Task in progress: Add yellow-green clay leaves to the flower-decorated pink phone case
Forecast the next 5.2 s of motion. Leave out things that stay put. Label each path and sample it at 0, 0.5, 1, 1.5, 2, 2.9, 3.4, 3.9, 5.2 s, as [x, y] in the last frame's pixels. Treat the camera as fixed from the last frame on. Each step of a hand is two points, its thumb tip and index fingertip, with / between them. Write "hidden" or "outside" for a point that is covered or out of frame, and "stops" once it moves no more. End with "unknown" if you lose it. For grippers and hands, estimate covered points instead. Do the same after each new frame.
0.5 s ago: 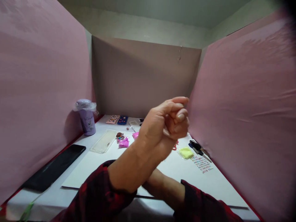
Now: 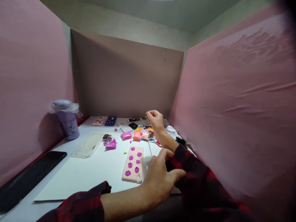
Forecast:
small piece of yellow-green clay: [125, 153] [125, 153] [125, 153] [125, 153] [125, 153] [127, 151] [131, 148] [134, 145] [137, 150]
wooden skewer: [150, 148] [150, 148] [150, 148] [149, 144] [151, 136] [150, 149] stops
left hand: [180, 170]/[176, 161] [182, 182]/[187, 170] [134, 143]/[139, 139] [123, 155]/[128, 153] [125, 158]/[127, 159] [124, 152]/[126, 156] [131, 145]/[129, 150] [136, 143]/[134, 147] [136, 146]/[134, 154]
right hand: [148, 111]/[147, 113] [165, 102]/[163, 105] [151, 121]/[151, 127] [150, 145]/[150, 144] [156, 146]/[153, 143] [153, 144]/[150, 141] [145, 144]/[142, 144] [142, 147]/[138, 143] [139, 152]/[138, 153]

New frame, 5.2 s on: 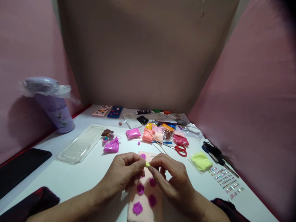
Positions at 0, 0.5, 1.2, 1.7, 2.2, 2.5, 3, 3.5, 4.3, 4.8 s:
bag of yellow-green clay: [201, 162] [201, 162] [201, 162] [199, 160] [200, 162] [202, 164] [198, 162] [175, 152] [157, 201] [158, 203]
small piece of yellow-green clay: [148, 164] [147, 165] [140, 150] hidden hidden hidden hidden hidden hidden [147, 168]
left hand: [147, 159]/[143, 169] [148, 161]/[145, 173] [141, 151]/[141, 152] [130, 140]/[125, 150] [132, 147]/[131, 151] [136, 150]/[127, 159] [136, 149]/[132, 158] [137, 149]/[135, 158] [147, 160]/[141, 178] [148, 163]/[143, 174]
right hand: [152, 170]/[149, 172] [152, 169]/[150, 172] [176, 142]/[171, 143] [208, 156]/[190, 150] [201, 157]/[194, 153] [201, 161]/[196, 156] [191, 152]/[192, 152] [163, 131]/[166, 143] [151, 173]/[145, 172] [149, 171]/[147, 171]

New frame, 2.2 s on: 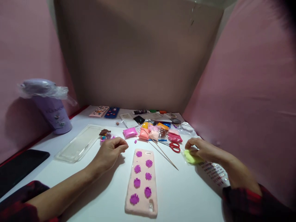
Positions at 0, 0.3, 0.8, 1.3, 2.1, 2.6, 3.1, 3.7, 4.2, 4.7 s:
bag of yellow-green clay: [192, 157] [194, 159] [189, 156] [166, 146] [149, 188] [150, 190] [149, 189] [149, 189] [169, 164] [159, 172]
small piece of yellow-green clay: hidden hidden hidden hidden hidden [142, 163] [142, 162] [141, 162] [138, 157] [142, 161]
left hand: [129, 144]/[128, 149] [133, 148]/[124, 156] [133, 146]/[129, 155] [134, 146]/[131, 155] [142, 155]/[137, 172] [143, 157]/[139, 168] [142, 156]/[138, 166] [142, 156]/[137, 168] [139, 153]/[133, 161] [143, 157]/[139, 166]
right hand: [193, 152]/[187, 149] [193, 156]/[189, 152] [183, 147]/[185, 148] [157, 129]/[160, 140] [146, 167]/[140, 166] [145, 165]/[143, 166] [146, 167]/[142, 165] [147, 168]/[143, 168] [159, 147]/[164, 153] [143, 166]/[142, 167]

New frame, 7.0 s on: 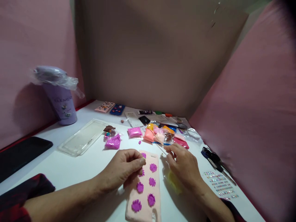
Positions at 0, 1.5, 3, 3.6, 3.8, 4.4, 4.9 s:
left hand: [149, 159]/[142, 166] [151, 163]/[146, 172] [149, 171]/[148, 172] [151, 167]/[147, 171] [150, 165]/[145, 170] [151, 163]/[145, 171] [153, 164]/[147, 173]
right hand: [170, 154]/[164, 151] [153, 163]/[151, 172] [150, 167]/[152, 174] [151, 167]/[153, 174] [152, 164]/[153, 173] [151, 171]/[151, 169] [152, 174]/[150, 175]

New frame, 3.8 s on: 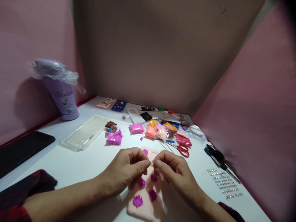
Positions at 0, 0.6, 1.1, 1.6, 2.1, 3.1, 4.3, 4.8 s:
right hand: [154, 161]/[155, 170] [153, 168]/[153, 166] [153, 171]/[152, 171] [155, 169]/[153, 171] [156, 169]/[153, 170] [156, 170]/[151, 170] [171, 152]/[166, 152] [173, 153]/[166, 151]

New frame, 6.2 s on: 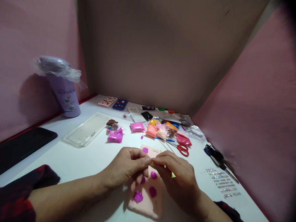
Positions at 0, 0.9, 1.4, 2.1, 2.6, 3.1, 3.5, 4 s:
left hand: [155, 158]/[150, 168] [154, 161]/[151, 168] [154, 160]/[152, 168] [155, 160]/[149, 167] [156, 158]/[150, 168] [154, 158]/[150, 161] [154, 163]/[150, 163] [154, 159]/[149, 165]
right hand: [156, 164]/[151, 165] [157, 165]/[152, 165] [156, 165]/[155, 168] [156, 162]/[154, 169] [154, 160]/[155, 169] [157, 157]/[157, 169] stops

